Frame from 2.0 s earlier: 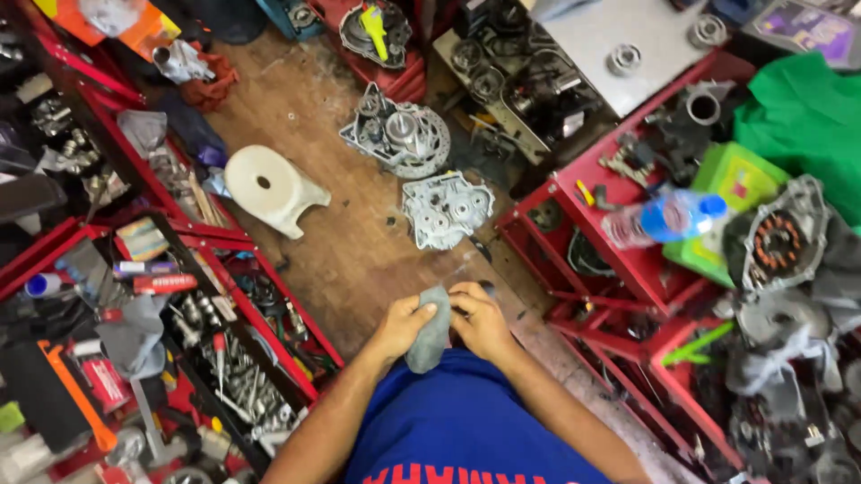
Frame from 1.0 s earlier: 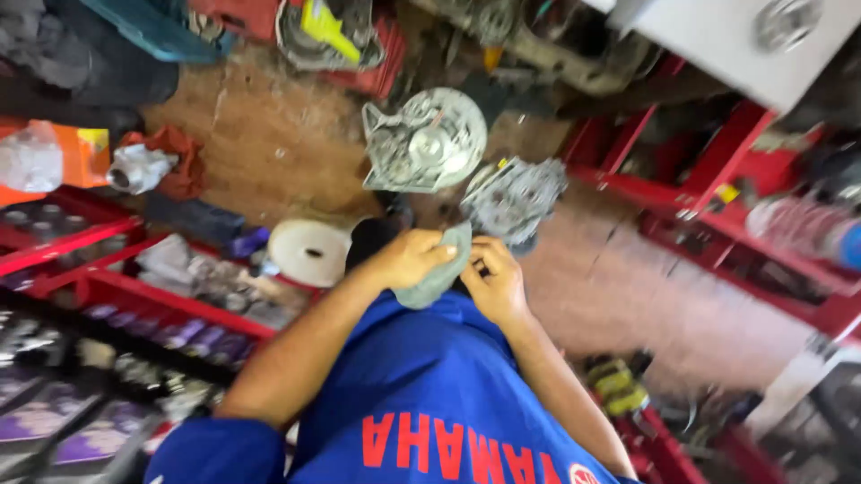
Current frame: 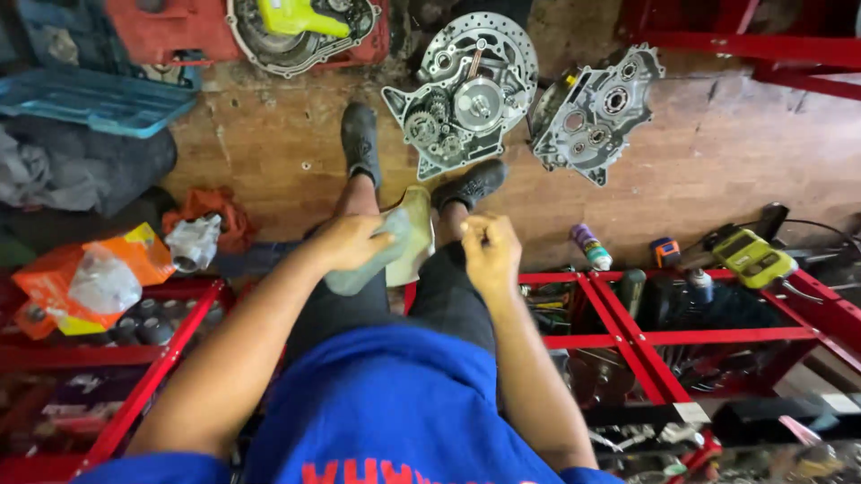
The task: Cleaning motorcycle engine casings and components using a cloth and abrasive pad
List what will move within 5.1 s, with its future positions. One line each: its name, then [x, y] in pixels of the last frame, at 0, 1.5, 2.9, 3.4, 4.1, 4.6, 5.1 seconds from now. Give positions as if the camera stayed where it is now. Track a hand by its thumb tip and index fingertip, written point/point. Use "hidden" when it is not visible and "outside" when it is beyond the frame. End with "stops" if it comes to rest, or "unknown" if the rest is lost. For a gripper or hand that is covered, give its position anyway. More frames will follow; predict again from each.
grey cloth: [373, 258] [408, 230] [411, 193] [383, 204] [399, 257] [387, 198] [387, 258]
left hand: [397, 235]/[378, 241] [427, 228]/[416, 223] [375, 227]/[379, 218] [360, 240]/[371, 216] [391, 249]/[387, 237] [367, 210]/[373, 206] [326, 234]/[350, 231]
right hand: [467, 226]/[468, 225] [461, 175]/[470, 163] [410, 240]/[414, 222] [399, 241]/[394, 235] [404, 254]/[402, 239] [400, 234]/[389, 220] [418, 281]/[414, 253]

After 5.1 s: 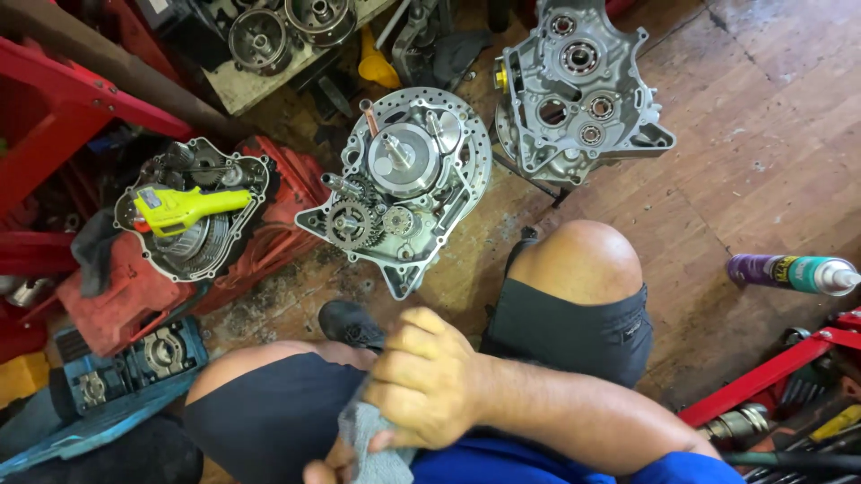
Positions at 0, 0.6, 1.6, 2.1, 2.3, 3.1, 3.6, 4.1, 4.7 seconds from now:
grey cloth: [373, 441] [487, 127] [508, 73] [514, 71] stops
copper-coloured connecting rod on crankshaft: [370, 121] [370, 121] [382, 142] [398, 135] [410, 140] [393, 136] [398, 127] [391, 141] [402, 136]
left hand: [296, 453]/[330, 429] [311, 195]/[316, 183] [356, 146]/[387, 114] [374, 141]/[395, 105] [389, 154]/[414, 119] [384, 147]/[410, 119] [377, 104]/[390, 89] [389, 129]/[398, 124] [404, 129]/[408, 126]
right hand: [373, 444]/[360, 387] [510, 135]/[524, 77] [504, 64]/[525, 58] [509, 64]/[530, 58] [506, 62]/[528, 55] [506, 58]/[529, 51] stops

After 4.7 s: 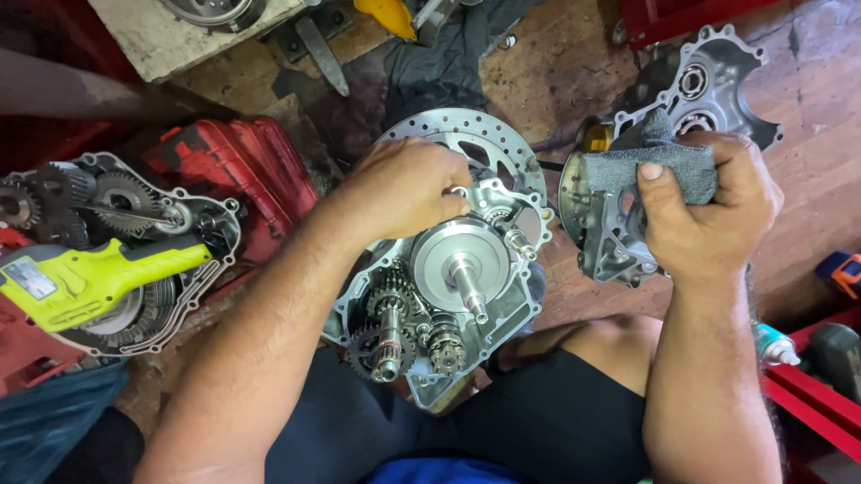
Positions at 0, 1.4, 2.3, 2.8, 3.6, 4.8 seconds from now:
copper-coloured connecting rod on crankshaft: [455, 204] [442, 197] [466, 200] [461, 193] [435, 202] [450, 186]
left hand: [466, 208]/[464, 191] [451, 192]/[452, 175] [469, 196]/[466, 174] [459, 176]/[457, 155] [442, 190]/[442, 169] [445, 162]/[439, 142]
right hand: [648, 159]/[683, 153] [641, 154]/[672, 149] [641, 153]/[673, 141] [644, 157]/[677, 145] [645, 157]/[678, 147] [637, 152]/[669, 138]

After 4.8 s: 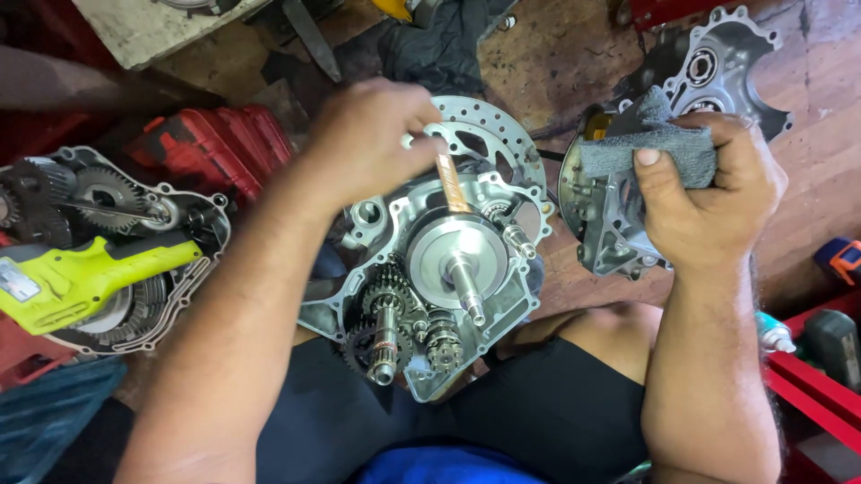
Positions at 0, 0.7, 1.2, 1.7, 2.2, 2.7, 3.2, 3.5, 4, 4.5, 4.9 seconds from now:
grey cloth: [647, 147] [633, 141] [631, 138] [627, 137] [631, 133] [637, 139] [643, 141] [644, 140] [642, 141] [643, 147] [566, 176]
copper-coloured connecting rod on crankshaft: [448, 179] [447, 192] [432, 183] [437, 180] [473, 178] [464, 200] [466, 191] [461, 189] [437, 177] [476, 170] [455, 186]
left hand: [443, 154]/[436, 132] [456, 183]/[464, 160] [435, 163]/[441, 139] [434, 157]/[434, 128] [450, 183]/[455, 156] [449, 181]/[455, 149] [468, 181]/[480, 132] [463, 178]/[480, 139] [433, 147]/[449, 93] [459, 153]/[475, 93] [443, 164]/[466, 98]
right hand: [643, 143]/[677, 128] [626, 136]/[656, 126] [625, 132]/[654, 120] [624, 131]/[652, 119] [625, 131]/[654, 121] [632, 136]/[660, 124] [637, 137]/[668, 125] [638, 139]/[667, 128] [638, 136]/[669, 128] [639, 142]/[671, 130] [571, 175]/[598, 147]

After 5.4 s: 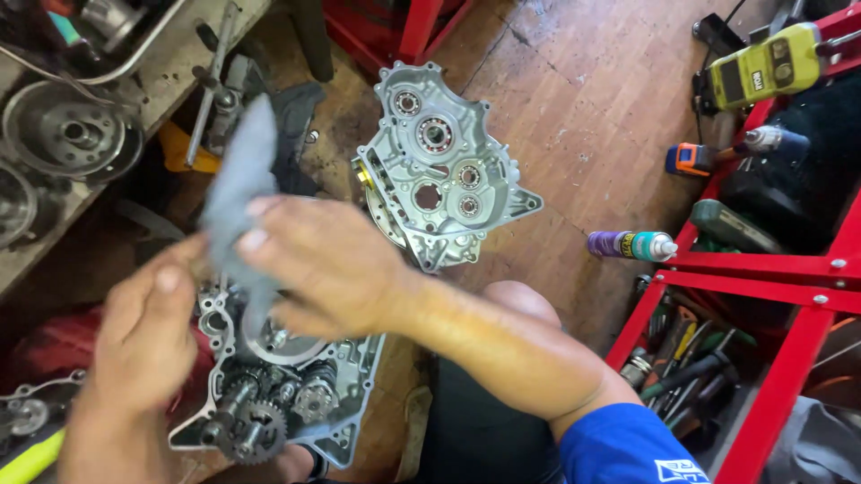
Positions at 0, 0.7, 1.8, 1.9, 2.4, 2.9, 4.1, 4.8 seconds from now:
grey cloth: [242, 202] [475, 423] stops
left hand: [187, 273]/[226, 240] [412, 457]/[439, 437] [439, 431]/[438, 452] [440, 431]/[438, 451] [443, 433]/[439, 451] [443, 436]/[440, 454] [434, 441]/[437, 455] [432, 437]/[434, 452]
right hand: [265, 302]/[245, 245] [478, 141]/[480, 75] [458, 152]/[433, 100] [458, 152]/[436, 101] [451, 137]/[436, 87] [448, 137]/[427, 95] [452, 153]/[437, 103] [451, 160]/[425, 105]

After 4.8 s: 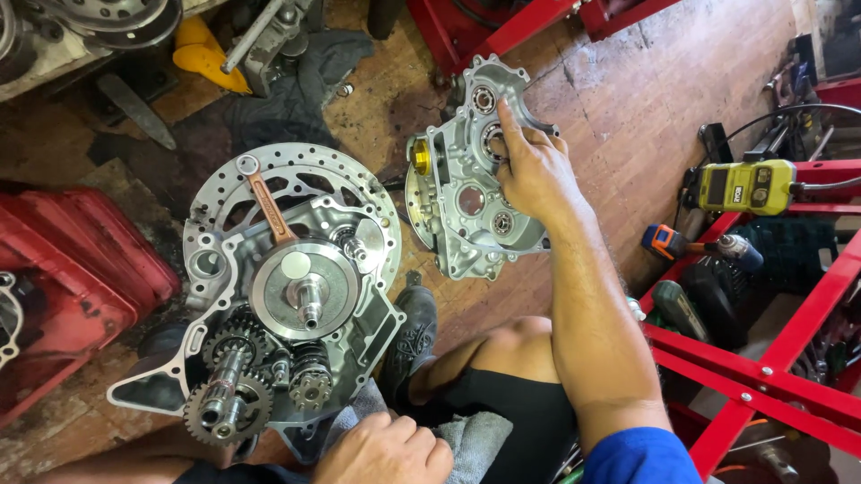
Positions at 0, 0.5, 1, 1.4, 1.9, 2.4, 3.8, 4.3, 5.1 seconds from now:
grey cloth: [471, 442] [472, 445] [470, 443] [471, 445] outside outside outside outside outside
left hand: [419, 446]/[420, 463] [420, 447]/[421, 465] [416, 448]/[418, 468] [421, 461]/[420, 465] outside outside unknown
right hand: [505, 167]/[502, 103] [507, 164]/[518, 100] [504, 163]/[510, 102] [504, 162]/[509, 95] [558, 171]/[610, 103] outside/[554, 425] outside [414, 470]/[402, 455] outside

